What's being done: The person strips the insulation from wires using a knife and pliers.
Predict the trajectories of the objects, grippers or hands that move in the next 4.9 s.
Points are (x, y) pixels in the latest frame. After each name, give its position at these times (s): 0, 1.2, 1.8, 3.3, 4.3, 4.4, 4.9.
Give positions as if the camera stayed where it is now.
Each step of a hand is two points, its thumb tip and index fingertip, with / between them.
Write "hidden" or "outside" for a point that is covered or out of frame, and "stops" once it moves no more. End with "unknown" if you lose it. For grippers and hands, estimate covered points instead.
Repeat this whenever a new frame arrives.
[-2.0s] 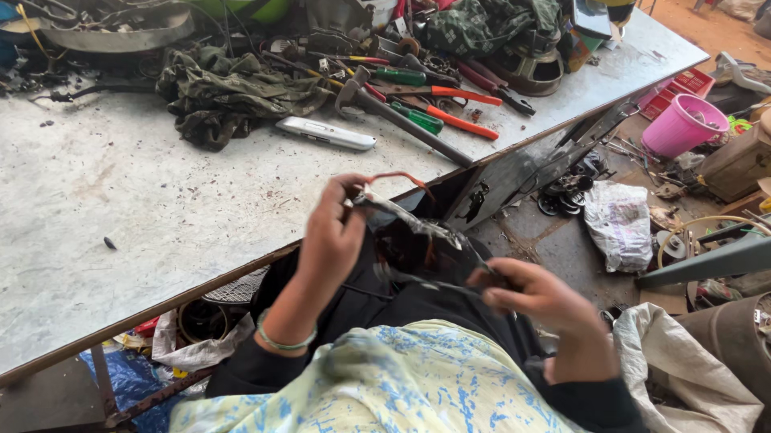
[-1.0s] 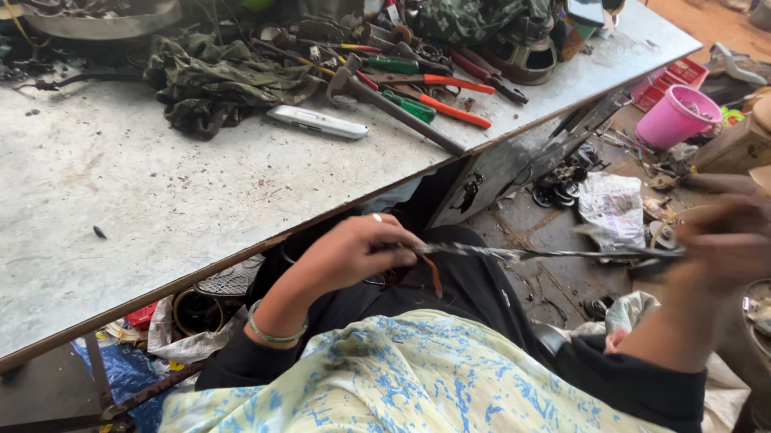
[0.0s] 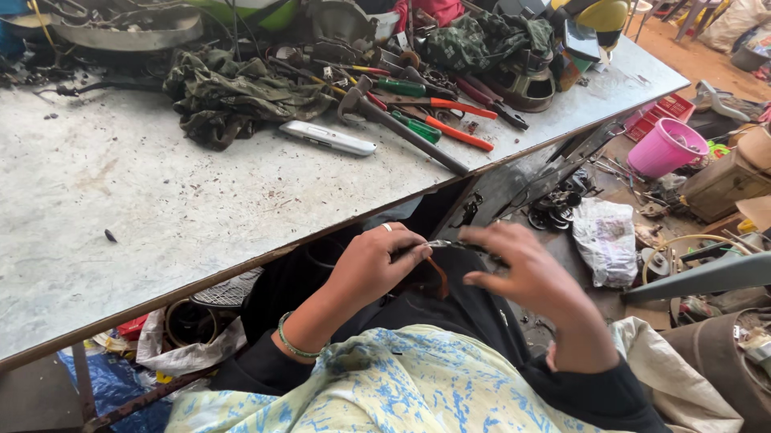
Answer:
silver utility knife: (329, 138) (329, 138) (329, 138) (332, 121) (268, 152) (268, 151) (279, 152)
copper wire bundle with black lead: (436, 267) (412, 247) (231, 185) (289, 182) (272, 182) stops
black insulation strip: (448, 244) (389, 214) (183, 102) (225, 40) (181, 64) (183, 64) (205, 112)
left hand: (426, 254)/(425, 249) (390, 208)/(392, 196) outside (200, 20)/(215, 36) (150, 36)/(179, 54) (151, 38)/(177, 55) (237, 141)/(224, 108)
right hand: (468, 282)/(473, 242) (422, 254)/(416, 220) (251, 243)/(237, 247) (350, 111)/(320, 118) (288, 176)/(271, 136) (288, 175)/(269, 135) (290, 167)/(280, 133)

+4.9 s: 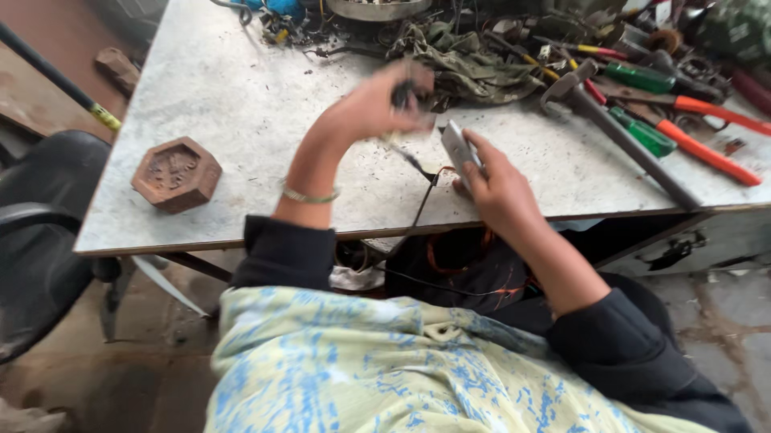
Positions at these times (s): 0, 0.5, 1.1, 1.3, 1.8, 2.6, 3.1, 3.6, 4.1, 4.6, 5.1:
silver utility knife: (461, 153) (468, 166) (436, 158) (428, 158) (416, 159) (407, 162) (409, 160) (410, 171) (421, 173) (412, 172) (425, 136)
copper wire bundle with black lead: (441, 173) (445, 162) (429, 166) (444, 247) (443, 242) (433, 143) (412, 129) (422, 132) (395, 131) (407, 127) (400, 130)
black insulation strip: (407, 96) (424, 136) (390, 129) (382, 125) (380, 123) (373, 117) (362, 104) (367, 111) (367, 117) (360, 101) (366, 115)
left hand: (425, 129)/(423, 93) (435, 157)/(423, 144) (394, 143)/(393, 132) (388, 135)/(379, 129) (385, 129)/(378, 124) (382, 118)/(385, 115) (370, 105)/(364, 104) (371, 113)/(376, 111) (370, 120)/(379, 111) (364, 100)/(372, 98) (377, 124)/(384, 112)
right hand: (465, 165)/(467, 129) (474, 154)/(489, 109) (432, 160)/(436, 118) (423, 164)/(418, 124) (411, 163)/(401, 126) (406, 178)/(399, 138) (399, 163)/(391, 129) (399, 169)/(400, 135) (411, 157)/(416, 126) (401, 168)/(396, 133) (429, 117)/(431, 94)

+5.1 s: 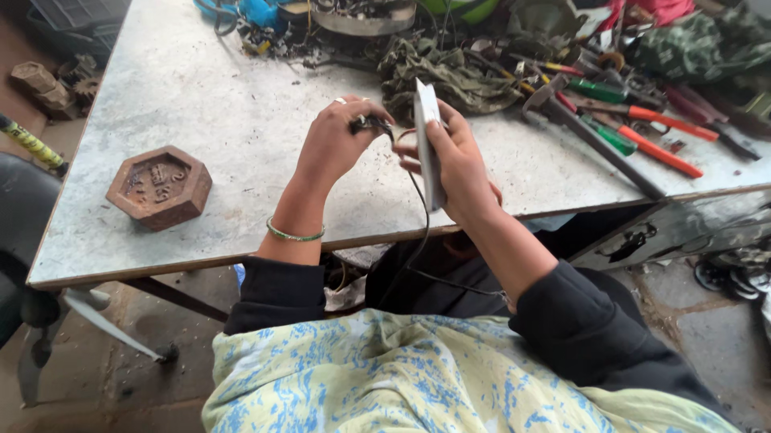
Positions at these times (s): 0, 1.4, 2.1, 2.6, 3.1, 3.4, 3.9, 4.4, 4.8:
silver utility knife: (428, 144) (474, 225) (503, 278) (572, 174) (457, 154) (449, 151) (445, 136) (457, 149) (445, 131)
copper wire bundle with black lead: (405, 138) (432, 163) (454, 190) (453, 184) (434, 172) (433, 170) (435, 157) (428, 142) (424, 149)
black insulation strip: (371, 124) (366, 119) (459, 113) (457, 107) (436, 76) (426, 68) (427, 68) (378, 53) (404, 44)
left hand: (381, 132)/(389, 121) (383, 142)/(391, 110) (449, 138)/(462, 125) (456, 127)/(464, 117) (448, 90)/(449, 81) (430, 62)/(432, 65) (437, 67)/(431, 73) (388, 35)/(381, 41) (418, 45)/(410, 40)
right hand: (436, 125)/(432, 104) (455, 214)/(456, 183) (493, 270)/(479, 246) (588, 159)/(574, 130) (453, 161)/(452, 134) (450, 169)/(447, 132) (457, 157)/(446, 126) (482, 156)/(461, 135) (450, 138)/(417, 118)

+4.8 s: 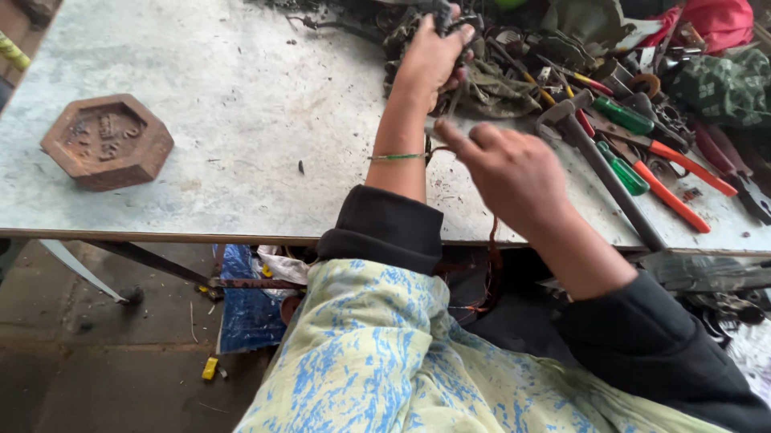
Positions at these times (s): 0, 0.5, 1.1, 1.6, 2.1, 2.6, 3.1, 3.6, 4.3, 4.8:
silver utility knife: (473, 143) (458, 111) (466, 123) (488, 109) (492, 107) (573, 86) (532, 147) (554, 175) stops
copper wire bundle with black lead: (443, 149) (471, 150) (501, 206) (495, 151) (494, 141) (500, 165) (500, 165) (503, 167) (636, 368) (624, 375)
black insulation strip: (448, 24) (451, 21) (445, 6) (459, 12) (459, 1) outside (358, 61) stops
left hand: (464, 26)/(455, 18) (461, 13)/(453, 7) (458, 5)/outside (468, 3)/outside outside outside (452, 4)/outside outside (589, 353)/(596, 340) (600, 387)/(614, 361)
right hand: (476, 153)/(444, 122) (490, 139)/(463, 111) (511, 135)/(471, 108) (513, 124)/(480, 92) (529, 120)/(493, 94) (577, 116)/(581, 73) (540, 165)/(540, 135) (504, 188)/(509, 167) (682, 379)/(684, 345) (608, 383)/(625, 343)

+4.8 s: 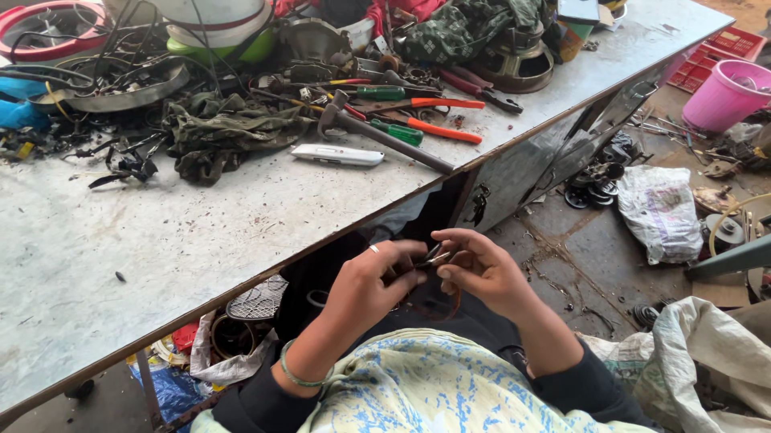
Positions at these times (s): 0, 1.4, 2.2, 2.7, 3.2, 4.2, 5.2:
copper wire bundle with black lead: (443, 257) (384, 255) (426, 268) (421, 264) (421, 278) (427, 282) (420, 286)
left hand: (421, 277)/(420, 252) (364, 262)/(360, 250) (423, 293)/(418, 248) (406, 276)/(405, 258) (400, 266)/(396, 242) (423, 301)/(417, 279) (400, 263)/(398, 260)
right hand: (445, 271)/(438, 235) (400, 254)/(398, 246) (448, 259)/(442, 253) (436, 268)/(435, 258) (439, 281)/(433, 269) (438, 282)/(434, 266) (443, 291)/(435, 278)

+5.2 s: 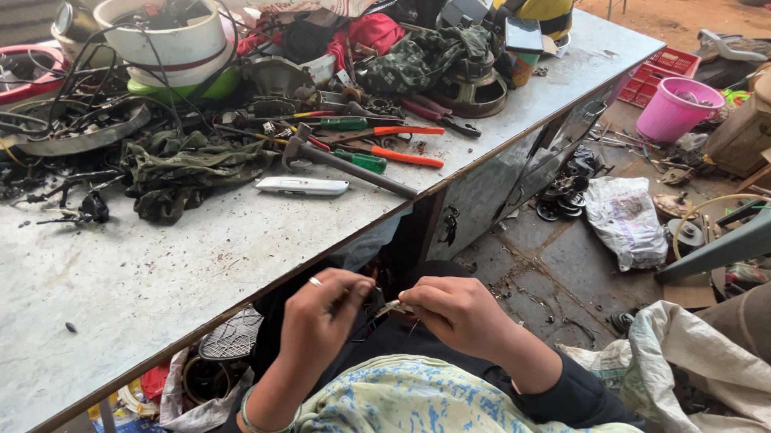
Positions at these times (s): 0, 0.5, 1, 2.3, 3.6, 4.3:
copper wire bundle with black lead: (392, 308) (390, 305) (399, 300) (398, 292) (396, 295) (396, 288)
left hand: (369, 287)/(367, 283) (380, 305)/(379, 291) (395, 319)/(386, 295) (391, 304)/(386, 294) (377, 289)/(382, 273) (390, 332)/(396, 278)
right hand: (415, 311)/(405, 298) (410, 309)/(406, 297) (412, 301)/(408, 290) (411, 298)/(407, 289) (416, 293)/(411, 281) (413, 287)/(408, 278)

